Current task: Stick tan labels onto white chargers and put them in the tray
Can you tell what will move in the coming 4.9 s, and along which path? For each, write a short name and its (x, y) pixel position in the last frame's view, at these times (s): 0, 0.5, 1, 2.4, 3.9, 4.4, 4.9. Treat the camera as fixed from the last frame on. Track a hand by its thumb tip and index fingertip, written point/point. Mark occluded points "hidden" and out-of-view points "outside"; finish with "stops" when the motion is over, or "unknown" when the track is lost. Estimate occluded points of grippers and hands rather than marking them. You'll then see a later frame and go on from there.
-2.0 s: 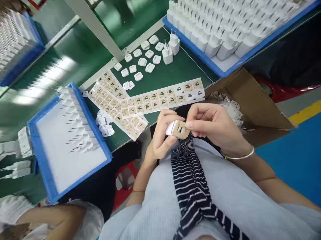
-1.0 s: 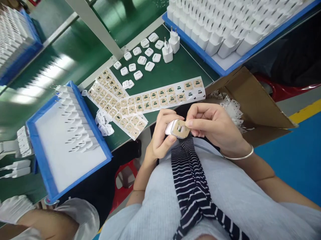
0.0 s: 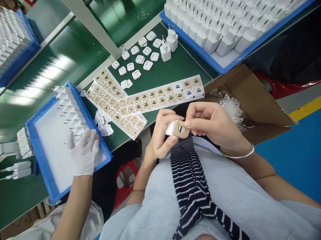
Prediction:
white charger: (173, 129) (174, 130) (174, 131) (165, 92) (175, 44) stops
white charger: hidden hidden hidden hidden (181, 72) (168, 103) (171, 108)
left hand: (180, 142)/(184, 122) (182, 142)/(185, 122) (173, 141)/(184, 128) (175, 87)/(174, 93) (189, 82)/(194, 62) (172, 105)/(174, 93) (172, 111)/(178, 97)
right hand: (180, 125)/(190, 126) (177, 127)/(193, 127) (186, 112)/(207, 129) (210, 78)/(211, 77) (204, 73)/(195, 82) (175, 92)/(173, 92) (175, 94)/(175, 94)

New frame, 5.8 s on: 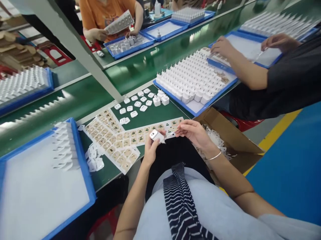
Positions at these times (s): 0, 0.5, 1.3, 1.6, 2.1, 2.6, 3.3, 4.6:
white charger: (157, 137) (153, 138) (158, 145) (160, 149) (161, 152) (162, 152) (163, 152) (161, 151)
tan label: (177, 132) (176, 137) (172, 143) (169, 148) (167, 152) (168, 152) (169, 152) (162, 153)
left hand: (159, 137)/(162, 132) (160, 141)/(153, 133) (161, 148)/(158, 138) (164, 156)/(167, 140) (167, 161)/(170, 140) (168, 162)/(171, 141) (169, 162)/(172, 140) (153, 151)/(166, 144)
right hand: (180, 125)/(179, 128) (176, 137)/(177, 137) (174, 141)/(178, 144) (169, 146)/(176, 147) (167, 150)/(175, 151) (168, 150)/(177, 151) (167, 149)/(177, 151) (172, 140)/(182, 147)

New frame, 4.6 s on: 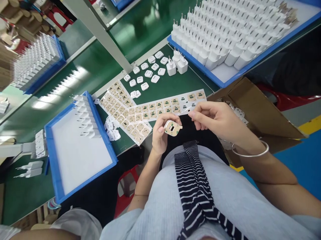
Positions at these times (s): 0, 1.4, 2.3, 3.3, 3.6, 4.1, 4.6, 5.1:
white charger: (171, 127) (172, 87) hidden (179, 73) stops
white charger: hidden (243, 59) (252, 48) (189, 115) (190, 115) (189, 115) (190, 115) (185, 114)
left hand: (162, 126)/(178, 120) (178, 94)/(172, 82) (195, 83)/(194, 61) (191, 115)/(191, 110) (190, 115)/(191, 110) (190, 115)/(191, 110) (191, 116)/(191, 110) (183, 111)/(188, 107)
right hand: (186, 115)/(197, 124) (201, 95)/(199, 94) (270, 38)/(253, 50) (195, 98)/(191, 102) (195, 98)/(194, 101) (197, 99)/(198, 100) (195, 98)/(196, 100) (204, 91)/(200, 93)

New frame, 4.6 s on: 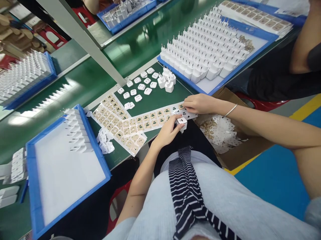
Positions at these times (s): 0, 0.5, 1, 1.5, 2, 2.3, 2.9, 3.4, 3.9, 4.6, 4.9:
white charger: (182, 123) (177, 122) (177, 129) (180, 133) (178, 134) (178, 134) (183, 136) (173, 134) (169, 143) (168, 145) (167, 145)
tan label: hidden hidden (183, 116) (178, 119) (181, 123) (181, 123) (185, 118) (188, 114) (179, 143) (177, 145) (177, 145)
left hand: (183, 124)/(183, 119) (176, 120)/(180, 116) (173, 126)/(178, 120) (180, 136)/(183, 127) (176, 135)/(179, 126) (173, 135)/(178, 126) (184, 143)/(187, 129) (172, 139)/(174, 128) (179, 156)/(176, 137) (181, 160)/(180, 138) (180, 161)/(179, 139)
right hand: (186, 107)/(187, 110) (193, 101)/(189, 103) (189, 114)/(185, 113) (182, 122)/(180, 120) (182, 127)/(182, 125) (182, 128)/(183, 126) (181, 123)/(182, 122) (190, 118)/(193, 121) (181, 138)/(191, 143) (179, 142)/(190, 144) (180, 142)/(190, 145)

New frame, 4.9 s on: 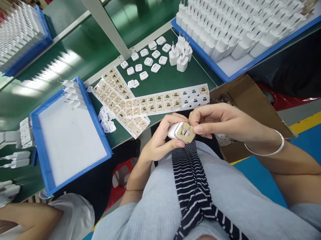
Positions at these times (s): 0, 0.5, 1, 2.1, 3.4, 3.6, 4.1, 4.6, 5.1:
white charger: (175, 131) (175, 132) (175, 132) (177, 131) (172, 127) (169, 123) (166, 84) (170, 59) (174, 64)
white charger: hidden hidden hidden hidden hidden hidden (245, 44) (240, 49) (202, 94)
tan label: (186, 133) (186, 133) (186, 133) (186, 133) (174, 127) (172, 125) hidden hidden hidden
left hand: (186, 150)/(188, 126) (186, 150)/(188, 125) (187, 151)/(190, 126) (187, 150)/(190, 126) (181, 134)/(180, 127) (173, 118)/(174, 121) (176, 89)/(165, 81) (173, 71)/(164, 41) (203, 105)/(203, 90)
right hand: (191, 129)/(201, 134) (190, 130)/(199, 135) (189, 129)/(201, 135) (190, 132)/(203, 134) (186, 116)/(191, 127) (187, 111)/(192, 121) (227, 81)/(227, 83) (240, 42)/(242, 42) (210, 92)/(206, 91)

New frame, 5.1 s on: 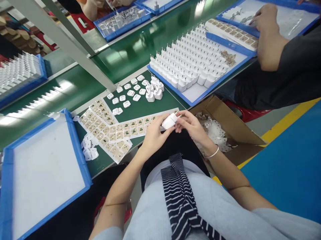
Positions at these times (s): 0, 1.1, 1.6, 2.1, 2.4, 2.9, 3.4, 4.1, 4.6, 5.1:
white charger: (170, 121) (174, 126) (149, 118) (151, 130) (159, 134) (155, 143) (153, 147) (151, 149) stops
tan label: hidden (179, 105) (183, 119) (162, 133) (168, 129) (166, 142) (163, 146) (161, 148) stops
left hand: (174, 128)/(173, 116) (177, 132)/(179, 121) (144, 119)/(153, 112) (158, 135)/(154, 126) (168, 142)/(159, 128) (159, 153)/(162, 135) (161, 158)/(164, 140) (161, 161)/(163, 143) (162, 162)/(164, 144) (164, 164)/(164, 145)
right hand: (176, 118)/(176, 117) (183, 103)/(182, 104) (184, 119)/(184, 115) (165, 132)/(169, 135) (168, 128)/(172, 132) (167, 139)/(173, 140) (163, 145)/(171, 143) (161, 146)/(169, 144) (160, 148)/(170, 146) (159, 150)/(170, 147)

